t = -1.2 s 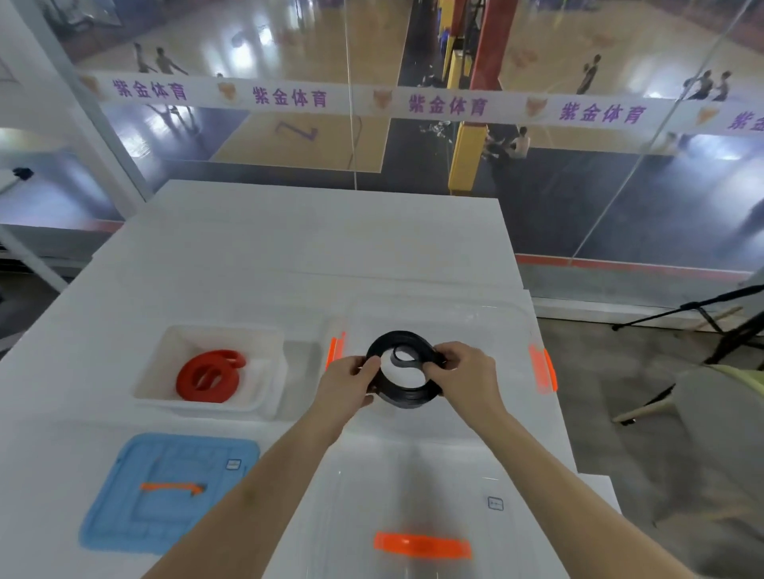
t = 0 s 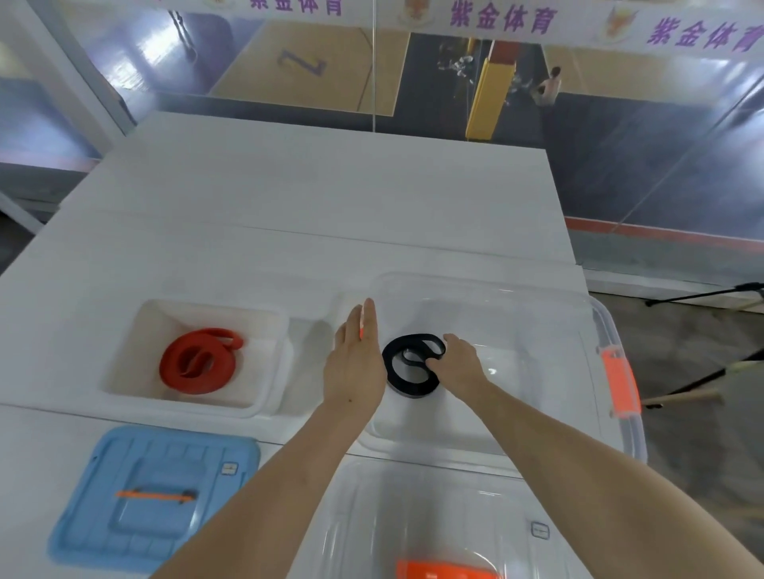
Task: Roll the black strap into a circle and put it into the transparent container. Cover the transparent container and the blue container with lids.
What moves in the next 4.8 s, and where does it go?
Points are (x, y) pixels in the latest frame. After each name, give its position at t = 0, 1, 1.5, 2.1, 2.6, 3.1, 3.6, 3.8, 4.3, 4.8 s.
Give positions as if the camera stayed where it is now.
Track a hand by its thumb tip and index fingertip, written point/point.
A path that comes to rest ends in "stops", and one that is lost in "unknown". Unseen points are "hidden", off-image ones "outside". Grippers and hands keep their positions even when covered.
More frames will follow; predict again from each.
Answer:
transparent lid with orange handle: (444, 537) (444, 537) (440, 542) (446, 574) (478, 482) (491, 371) (483, 361) (485, 362) (494, 368) (494, 368)
left hand: (365, 351)/(364, 297) outside/(364, 533) outside/(344, 553) outside (364, 551)/(335, 500) (394, 367)/(373, 339) (405, 371)/(360, 328) (407, 369)/(361, 327) (445, 478)/(420, 417) outside/(200, 533)
right hand: (432, 361)/(442, 346) outside outside outside outside/(657, 565) (618, 411)/(630, 389) (578, 407)/(593, 379) (579, 406)/(596, 379) (548, 481)/(547, 440) outside/(301, 537)

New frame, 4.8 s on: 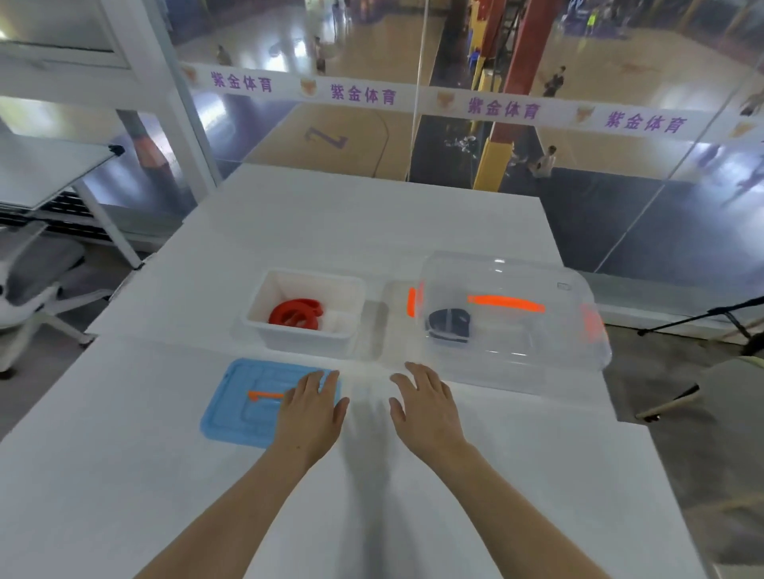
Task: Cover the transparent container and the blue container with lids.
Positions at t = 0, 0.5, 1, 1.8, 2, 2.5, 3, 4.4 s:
blue lid with orange handle: (269, 402) (269, 402) (266, 401) (276, 311) (289, 294) (299, 299) stops
left hand: (343, 403)/(330, 380) (223, 407)/(221, 387) (230, 400)/(226, 382) (237, 316)/(227, 295) (253, 299)/(244, 281) (265, 311)/(254, 290) (270, 311)/(258, 290) (273, 314)/(281, 297)
right hand: (395, 397)/(395, 375) (286, 416)/(300, 397) (295, 414)/(312, 402) (308, 332)/(321, 319) (321, 309)/(332, 299) (320, 317)/(338, 306) (318, 321)/(341, 309) (312, 321)/(318, 305)

